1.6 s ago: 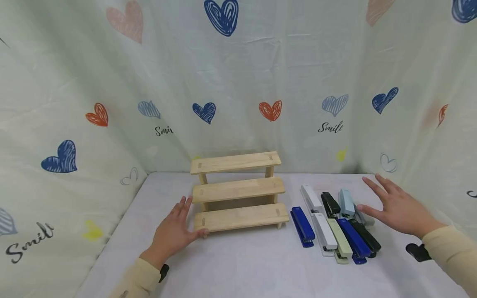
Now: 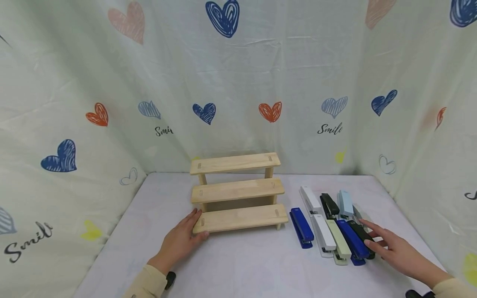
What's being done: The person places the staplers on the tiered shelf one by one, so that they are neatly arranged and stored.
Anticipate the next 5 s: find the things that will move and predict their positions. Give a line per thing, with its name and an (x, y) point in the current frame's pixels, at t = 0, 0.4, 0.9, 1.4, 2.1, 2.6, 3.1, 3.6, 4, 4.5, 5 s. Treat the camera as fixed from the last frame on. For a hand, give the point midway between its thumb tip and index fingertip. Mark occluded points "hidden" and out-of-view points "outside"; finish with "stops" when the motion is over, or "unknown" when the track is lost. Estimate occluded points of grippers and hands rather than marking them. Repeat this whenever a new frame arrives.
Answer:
black stapler: (361, 235) (363, 237) (363, 238) (364, 236) (373, 240) (348, 194) (294, 165) (244, 156) (220, 160) (210, 165) (207, 166)
right hand: (362, 234) (364, 240) (364, 242) (364, 240) (377, 242) (350, 197) (294, 165) (240, 152) (215, 156) (204, 160) (200, 162)

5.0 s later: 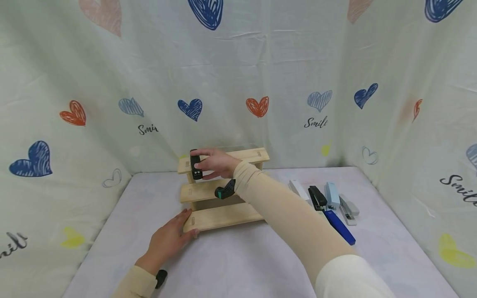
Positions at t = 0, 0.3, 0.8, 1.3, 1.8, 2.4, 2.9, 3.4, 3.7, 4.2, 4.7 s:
dark blue stapler: (341, 228) (341, 228) (341, 228) (341, 228) (341, 228) (341, 228) (348, 231) (349, 233) (349, 234) (351, 234) (354, 236)
right hand: (188, 160) (188, 159) (189, 157) (237, 160) (324, 196) (342, 225) (341, 230) (342, 232) (343, 232) (345, 232) (348, 232)

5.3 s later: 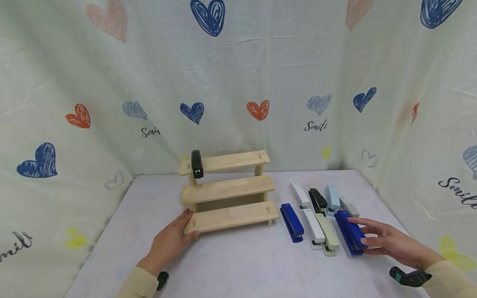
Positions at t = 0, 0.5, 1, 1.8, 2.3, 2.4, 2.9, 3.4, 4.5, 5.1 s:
dark blue stapler: (351, 232) (345, 212) (307, 182) (239, 157) (220, 160) stops
right hand: (354, 232) (349, 211) (308, 180) (235, 153) (214, 155) (213, 155) stops

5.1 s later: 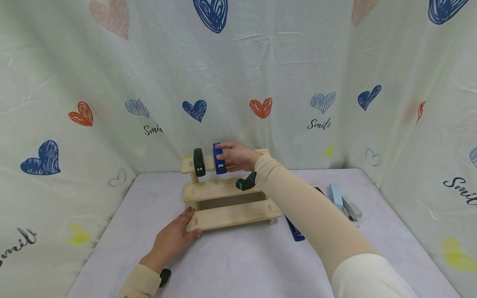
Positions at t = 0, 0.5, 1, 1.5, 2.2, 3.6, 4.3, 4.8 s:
right hand: (213, 152) (251, 150) (328, 187) (359, 197) (352, 209) stops

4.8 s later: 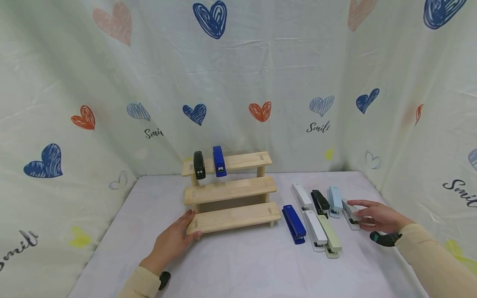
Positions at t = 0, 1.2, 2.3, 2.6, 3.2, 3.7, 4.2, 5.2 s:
light gray stapler: (351, 214) (352, 216) (354, 201) (339, 184) (274, 157) (254, 160) (249, 161) (246, 158)
right hand: (350, 211) (351, 212) (357, 198) (341, 179) (276, 153) (251, 154) (246, 154) (242, 151)

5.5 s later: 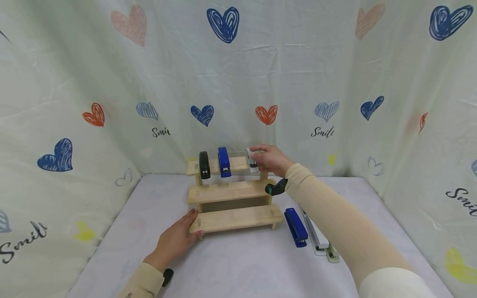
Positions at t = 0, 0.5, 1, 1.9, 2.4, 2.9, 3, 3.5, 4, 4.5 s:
right hand: (248, 152) (257, 151) (317, 185) (338, 228) (330, 237) stops

